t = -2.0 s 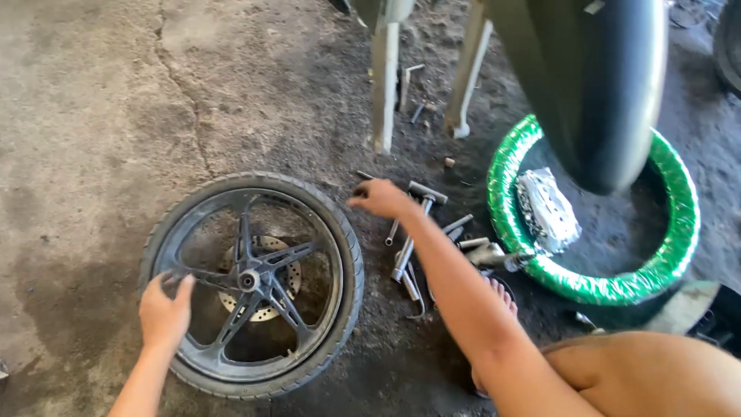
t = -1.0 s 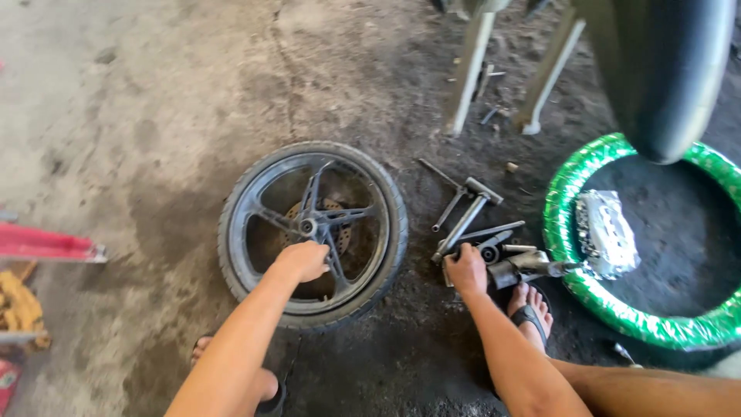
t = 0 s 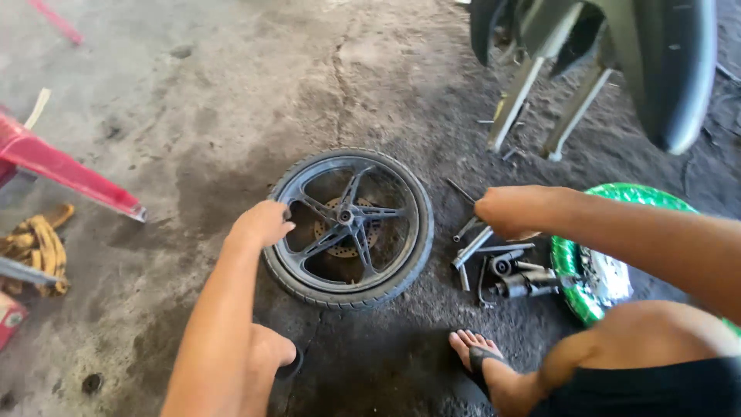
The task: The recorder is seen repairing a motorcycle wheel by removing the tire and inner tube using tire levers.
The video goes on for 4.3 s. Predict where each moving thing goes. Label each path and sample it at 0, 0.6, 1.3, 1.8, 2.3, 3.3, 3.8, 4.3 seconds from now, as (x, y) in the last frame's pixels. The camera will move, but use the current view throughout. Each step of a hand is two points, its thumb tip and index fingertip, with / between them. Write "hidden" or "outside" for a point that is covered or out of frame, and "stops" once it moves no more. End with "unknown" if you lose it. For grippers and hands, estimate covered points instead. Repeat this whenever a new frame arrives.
motorcycle wheel with tire: (347, 227) (357, 214) (351, 211) (353, 213) (357, 204) (354, 213) (352, 213) (353, 198)
silver hooked tire lever: (521, 236) (425, 266) (413, 250) (409, 251) (414, 243) (402, 236) (401, 249) hidden
left hand: (293, 227)/(288, 218) (409, 270)/(403, 245) (407, 266)/(392, 252) (406, 262)/(398, 249) (291, 232)/(279, 238) (291, 241)/(288, 257) (287, 238)/(277, 255) (405, 190)/(397, 196)
right hand: (512, 228)/(508, 228) (434, 272)/(433, 275) (409, 257)/(408, 245) (399, 233)/(399, 241) (399, 223)/(404, 233) (390, 218)/(395, 229) (378, 235)/(386, 241) (383, 243)/(379, 234)

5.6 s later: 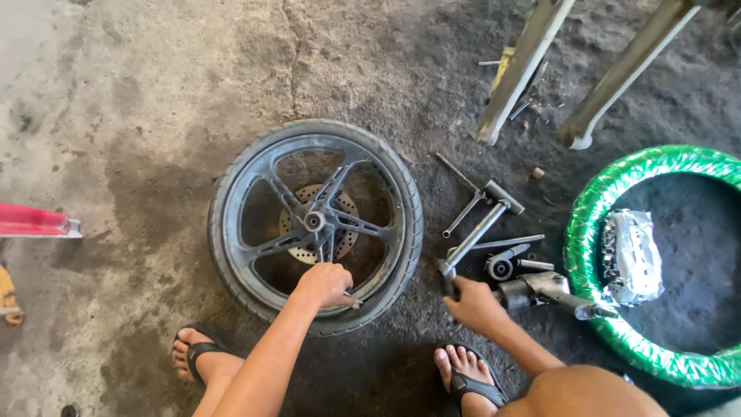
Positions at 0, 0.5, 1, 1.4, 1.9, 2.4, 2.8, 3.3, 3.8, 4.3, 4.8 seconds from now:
silver hooked tire lever: (350, 297) (349, 305) (359, 302) (348, 294) (345, 288) (345, 286) (336, 294) (337, 301) stops
dark hooked tire lever: (449, 285) (398, 293) (393, 286) (394, 281) (372, 278) (358, 211) (407, 270) (395, 288) (396, 288) (392, 286) (379, 260)
left hand: (353, 308)/(339, 293) (352, 310)/(341, 297) (359, 307)/(346, 302) (353, 273)/(347, 242) (329, 251)/(313, 257) (336, 256)/(327, 260) (332, 262)/(321, 264) (327, 255)/(316, 256) stops
right hand: (448, 299)/(453, 292) (405, 302)/(411, 303) (394, 288)/(402, 290) (406, 299)/(396, 279) (376, 271)/(365, 259) (362, 208)/(368, 203) (428, 271)/(421, 261) (422, 311)/(410, 286) (426, 309)/(408, 285) (411, 298)/(405, 285) (388, 270)/(391, 264)

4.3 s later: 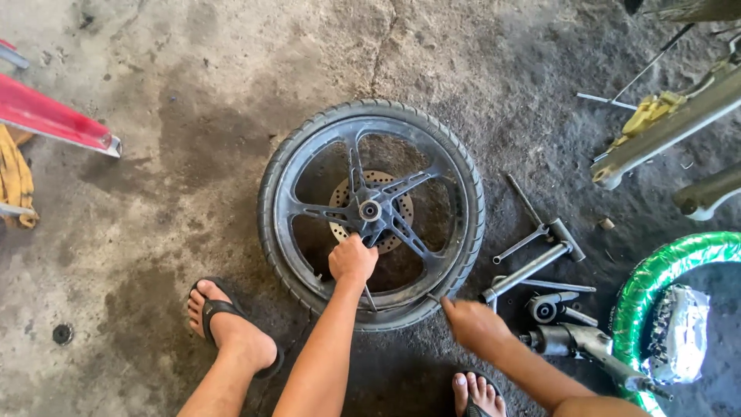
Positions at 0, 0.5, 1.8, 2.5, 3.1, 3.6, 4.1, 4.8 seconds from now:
silver hooked tire lever: (368, 295) (365, 294) (363, 294) (364, 293) (345, 295) (344, 297) (352, 300) (353, 296)
dark hooked tire lever: (438, 300) (437, 274) (428, 303) (433, 283) (445, 312) (429, 320) (437, 301) (416, 284)
right hand: (450, 316)/(445, 301) (437, 283)/(442, 277) (443, 325)/(436, 306) (420, 231)/(423, 226) (467, 341)/(459, 311) (449, 352)/(441, 320) (456, 328)/(443, 301) (409, 274)/(409, 267)

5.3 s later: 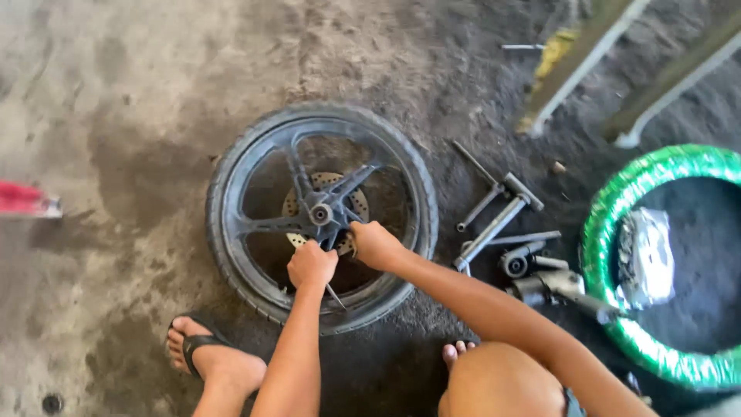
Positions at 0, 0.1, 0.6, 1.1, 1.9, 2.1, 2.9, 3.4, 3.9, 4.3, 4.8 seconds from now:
silver hooked tire lever: (335, 295) (337, 298) (336, 296) (320, 302) stops
dark hooked tire lever: (353, 241) (360, 230) (419, 250) (427, 277) (417, 275) (407, 270) (426, 278) (421, 275) (417, 271) (404, 276) (366, 237)
right hand: (351, 236)/(357, 235) (362, 228)/(368, 227) (427, 205)/(432, 206) (454, 295)/(439, 274) (440, 292)/(427, 273) (416, 282)/(408, 271) (458, 297)/(436, 275) (453, 293)/(426, 269) (431, 288)/(426, 276) (396, 267)/(399, 268) (362, 227)/(368, 232)

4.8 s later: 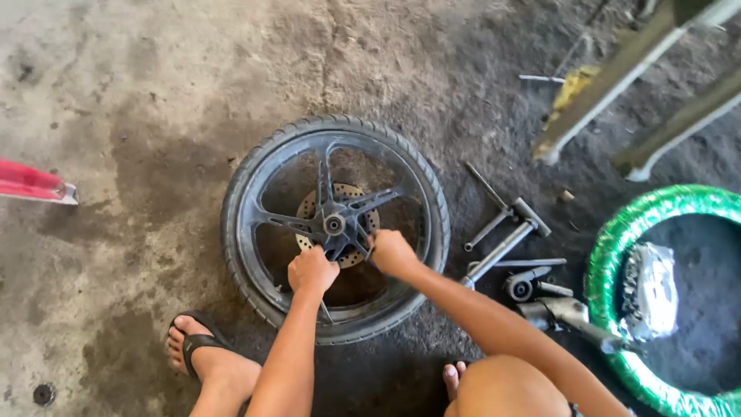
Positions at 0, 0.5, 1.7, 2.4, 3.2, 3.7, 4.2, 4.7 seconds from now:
silver hooked tire lever: (325, 310) (328, 305) (320, 300) (318, 306) (300, 300) (282, 265) (319, 286) (319, 286)
dark hooked tire lever: (372, 248) (417, 262) (440, 294) (429, 282) (420, 259) (439, 292) (437, 293) (426, 298)
left hand: (330, 261)/(322, 258) (329, 262)/(321, 260) (325, 264)/(314, 256) (322, 262)/(313, 256) (319, 262)/(309, 255) (319, 253)/(307, 230) (420, 294)/(401, 273) (417, 301)/(396, 281)
right hand: (369, 237)/(374, 243) (407, 211)/(417, 205) (469, 314)/(456, 290) (454, 313)/(438, 280) (418, 213)/(420, 211) (461, 295)/(452, 276) (471, 312)/(457, 285) (450, 324)/(434, 294)

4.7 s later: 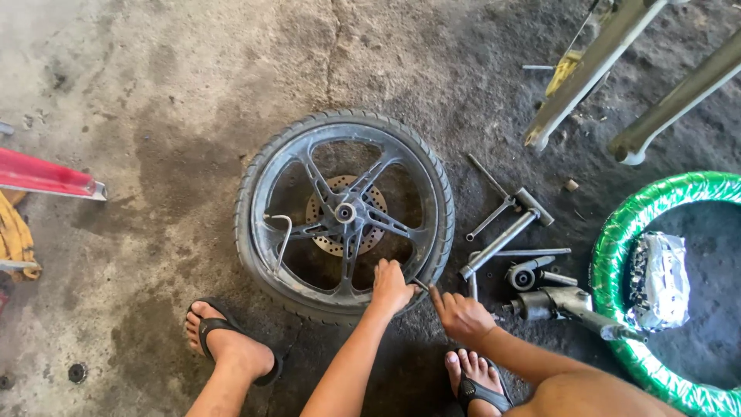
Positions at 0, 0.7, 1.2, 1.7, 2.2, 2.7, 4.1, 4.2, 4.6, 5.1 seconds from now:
dark hooked tire lever: (425, 286) (418, 273) (439, 288) (427, 283) (428, 270) (444, 289) (430, 296) (444, 299) (430, 291) (401, 269)
left hand: (417, 289)/(397, 270) (394, 325)/(384, 279) (420, 296)/(392, 270) (424, 298)/(394, 279) (393, 329)/(381, 285) (425, 293)/(403, 265) (382, 341)/(372, 289) (404, 322)/(379, 281) (419, 305)/(397, 275) (408, 317)/(397, 301)
right hand: (449, 311)/(433, 282) (436, 245)/(440, 245) (465, 314)/(455, 288) (438, 291)/(427, 275) (437, 231)/(443, 233) (473, 314)/(458, 288) (450, 279)/(453, 278) (455, 290)/(454, 286) (452, 313)/(438, 287) (394, 274)/(395, 263)

